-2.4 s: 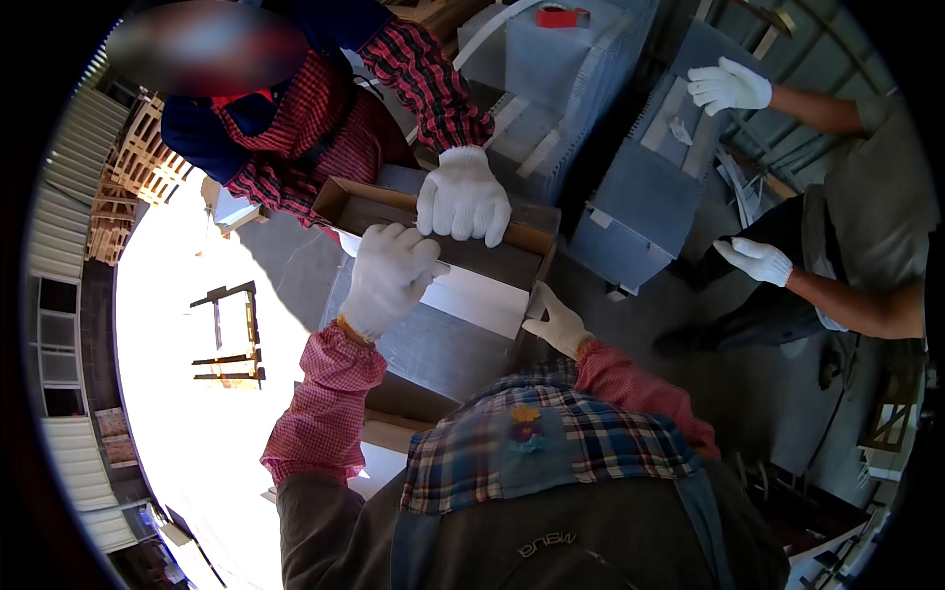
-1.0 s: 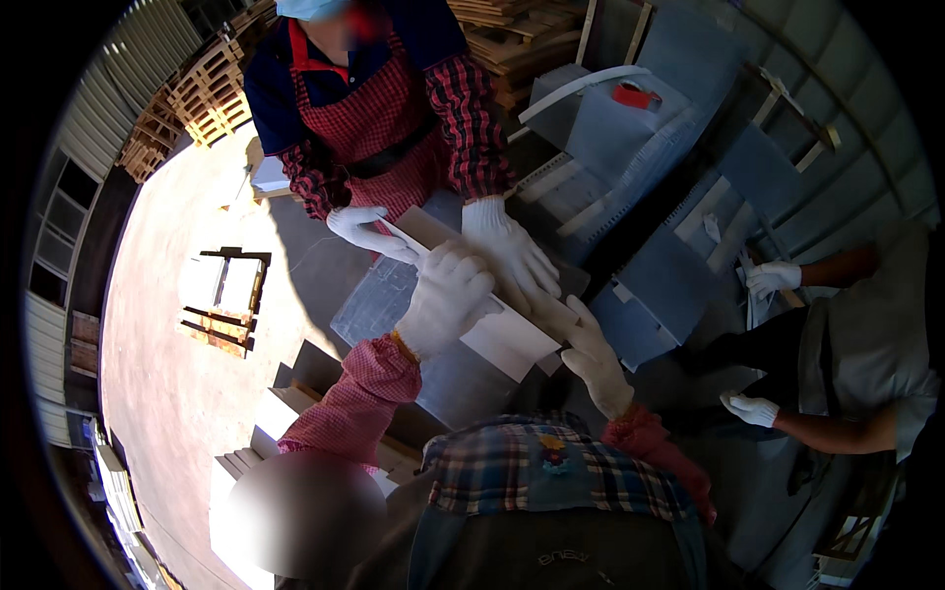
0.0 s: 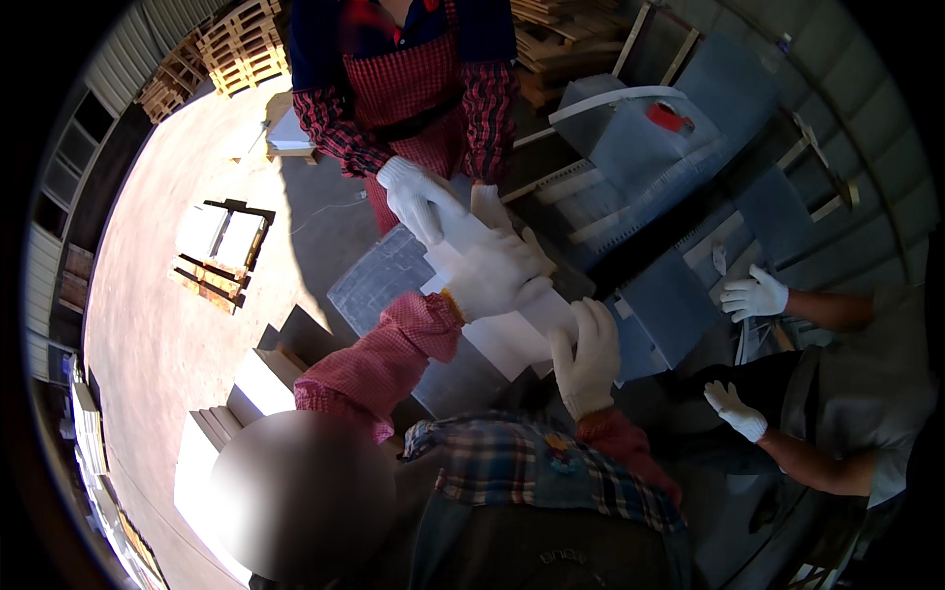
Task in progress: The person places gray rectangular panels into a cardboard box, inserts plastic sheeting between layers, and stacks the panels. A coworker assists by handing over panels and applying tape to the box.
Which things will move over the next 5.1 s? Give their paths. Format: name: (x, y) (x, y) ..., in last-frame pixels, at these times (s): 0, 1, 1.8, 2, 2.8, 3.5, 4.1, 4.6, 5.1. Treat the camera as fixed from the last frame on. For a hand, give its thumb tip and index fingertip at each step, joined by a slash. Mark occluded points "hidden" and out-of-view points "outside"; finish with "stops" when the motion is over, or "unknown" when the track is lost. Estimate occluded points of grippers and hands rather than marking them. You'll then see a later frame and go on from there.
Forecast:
left hand: (544, 283)/(535, 271) (449, 239)/(417, 232) (433, 215)/(433, 206) (438, 200)/(449, 200) (438, 194)/(446, 193) stops
right hand: (558, 327)/(580, 300) (540, 331)/(557, 290) (528, 338)/(543, 295) (531, 340)/(545, 297) (537, 358)/(586, 316) (532, 380)/(555, 353) (534, 383)/(548, 360) (532, 386)/(549, 368) (531, 386)/(545, 370)

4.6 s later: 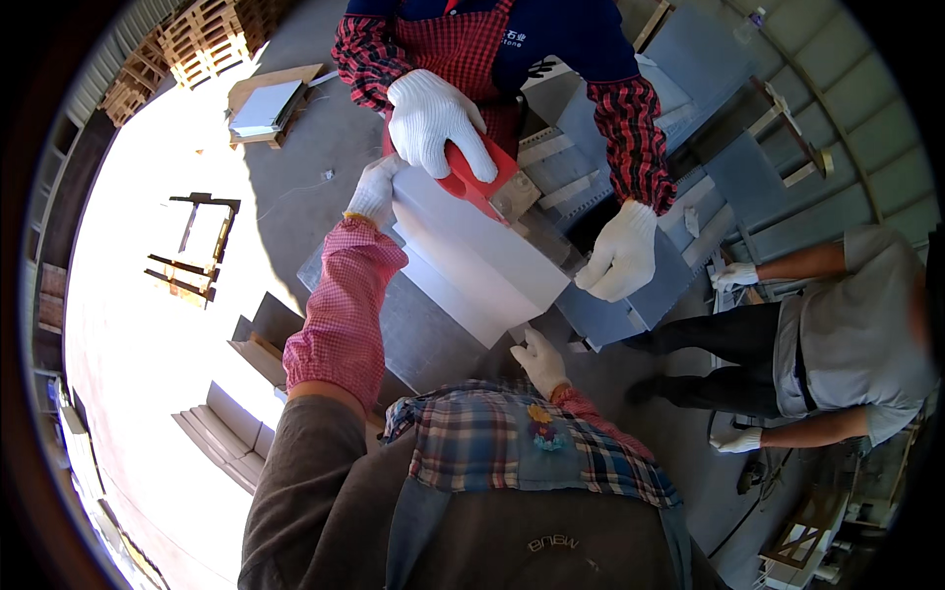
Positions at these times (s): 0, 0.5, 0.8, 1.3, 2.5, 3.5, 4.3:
white cardboard box: (472, 260) (473, 256) (475, 255) (472, 252) (454, 236) (489, 258) (457, 283)
left hand: (402, 159)/(415, 157) (402, 155)/(413, 155) (405, 155)/(415, 157) (394, 153)/(406, 155) (566, 277)/(547, 262) (502, 184)/(481, 186) (472, 277)/(459, 253)
right hand: (514, 348)/(529, 329) (513, 348)/(525, 332) (515, 338)/(524, 323) (522, 312)/(578, 273) (520, 275)/(536, 264) (520, 287)/(565, 256) (515, 295)/(484, 305)

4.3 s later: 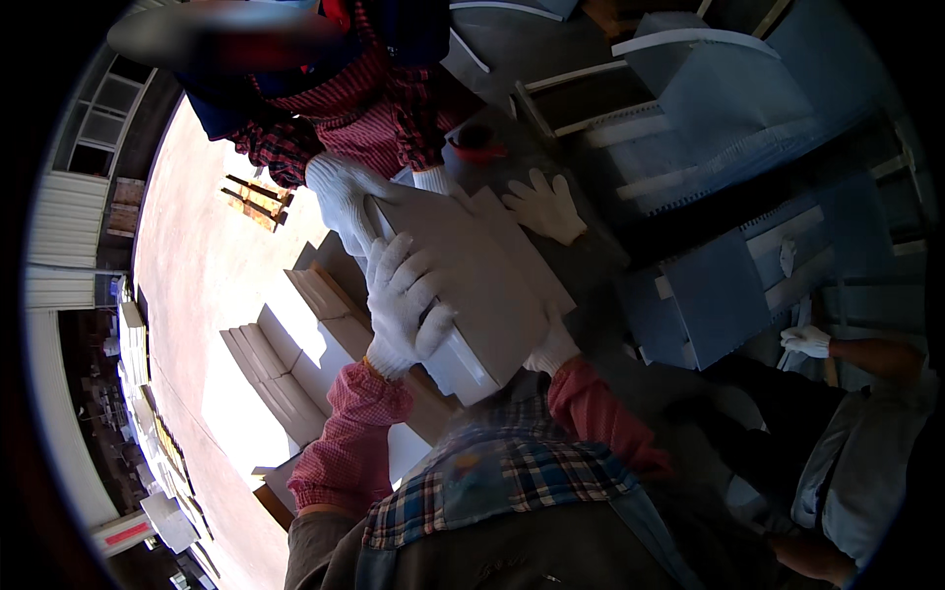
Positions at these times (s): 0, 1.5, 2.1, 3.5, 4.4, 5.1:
white cardboard box: (470, 288) (402, 252) (400, 252) (381, 276) (390, 265) (400, 265)
left hand: (451, 309)/(444, 277) (393, 297)/(412, 289) (388, 295)/(405, 300) (438, 311)/(429, 299) (465, 263)/(475, 249) (334, 191)/(338, 182)
right hand: (552, 300)/(516, 302) (464, 367)/(477, 320) (456, 319)/(465, 290) (457, 330)/(458, 300) (423, 323)/(474, 274) (425, 330)/(439, 285)

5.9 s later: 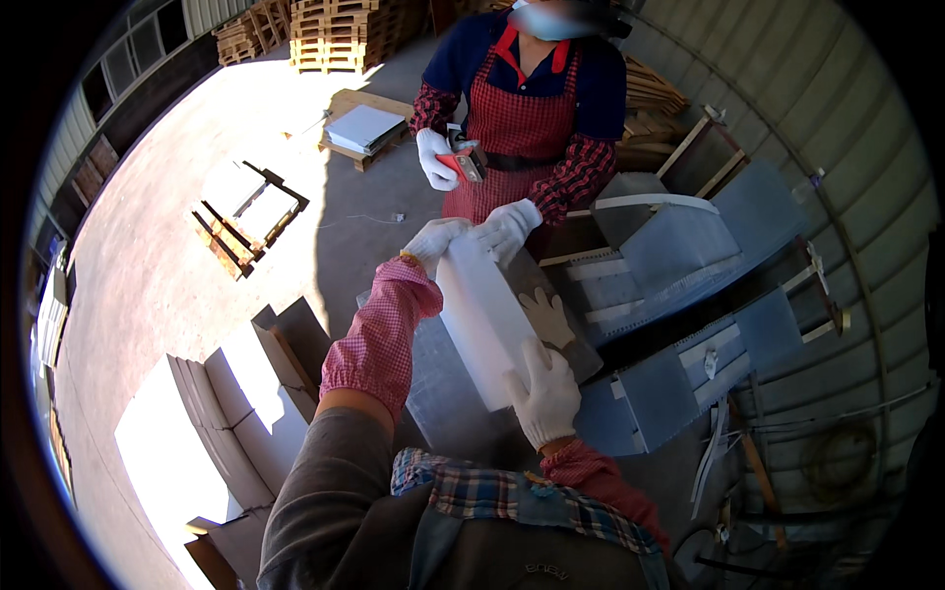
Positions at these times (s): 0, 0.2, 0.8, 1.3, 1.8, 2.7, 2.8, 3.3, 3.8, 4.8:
left hand: (467, 227)/(474, 228) (466, 224)/(472, 228) (464, 223)/(470, 225) (462, 225)/(469, 224) (463, 224)/(470, 225) (460, 223)/(470, 225) (461, 222)/(470, 224) (458, 217)/(466, 217) (456, 206)/(462, 219) (560, 358)/(541, 347)
right hand: (511, 374)/(532, 339) (509, 377)/(540, 339) (502, 394)/(549, 365) (500, 407)/(530, 379) (499, 414)/(528, 386) (499, 402)/(533, 377) (501, 400)/(541, 372) (501, 384)/(536, 364) (506, 378)/(541, 360) (508, 383)/(554, 359)

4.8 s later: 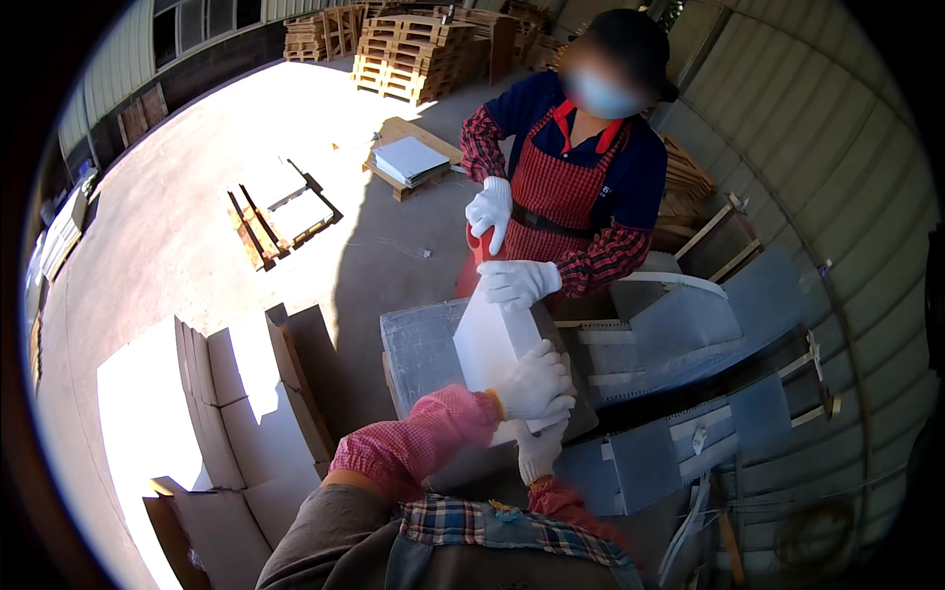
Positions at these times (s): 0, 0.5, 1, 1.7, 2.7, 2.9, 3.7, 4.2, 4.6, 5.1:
white cardboard box: (502, 351) (496, 352) (501, 346) (497, 355) (434, 397) (432, 400) (354, 385) (304, 415) (301, 424) (304, 414)
left hand: (572, 400)/(555, 388) (567, 397)/(554, 389) (577, 395)/(565, 393) (562, 398)/(553, 379) (376, 424)/(375, 432) (371, 426)/(374, 438) (288, 412)/(303, 424) (259, 443)/(260, 456) (268, 476)/(264, 485) (293, 501)/(274, 503)
right hand: (515, 420)/(559, 406) (502, 433)/(527, 410) (521, 420)/(494, 431) (517, 405)/(493, 415) (492, 429)/(494, 426) (477, 439)/(487, 425) (401, 405)/(396, 420) (332, 433)/(337, 446) (327, 434)/(347, 445) (309, 426)/(318, 432)

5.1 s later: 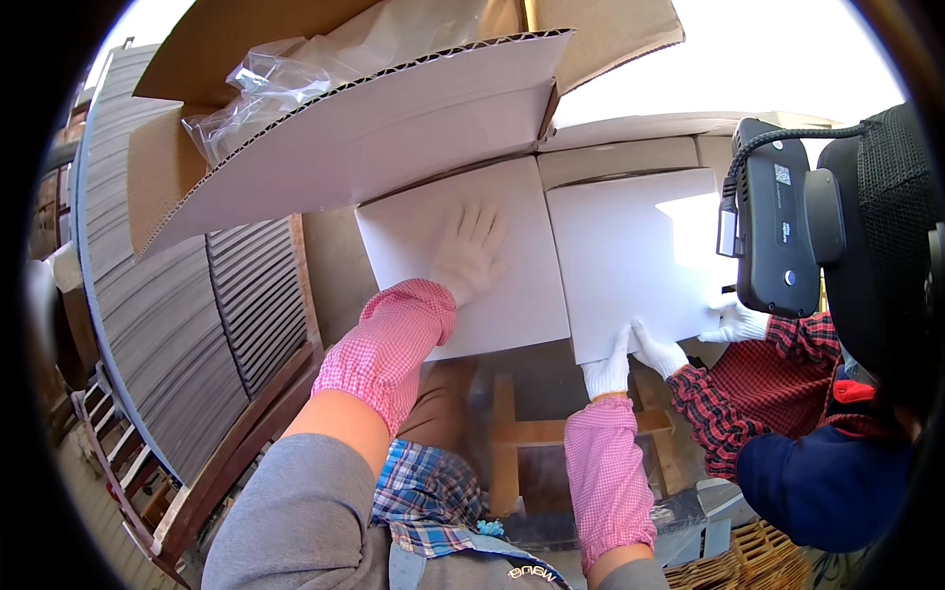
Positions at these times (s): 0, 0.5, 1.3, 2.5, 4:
white cardboard box: (638, 263) (630, 224) (630, 224) (630, 224) hidden
left hand: (500, 258)/(500, 213) (499, 260)/(498, 214) (479, 406)/(463, 382) (495, 458)/(495, 433) (460, 522)/(465, 515)
right hand: (628, 323)/(611, 313) (550, 345)/(551, 342) (537, 501)/(548, 484) (370, 467)/(376, 461) (333, 531)/(332, 524)

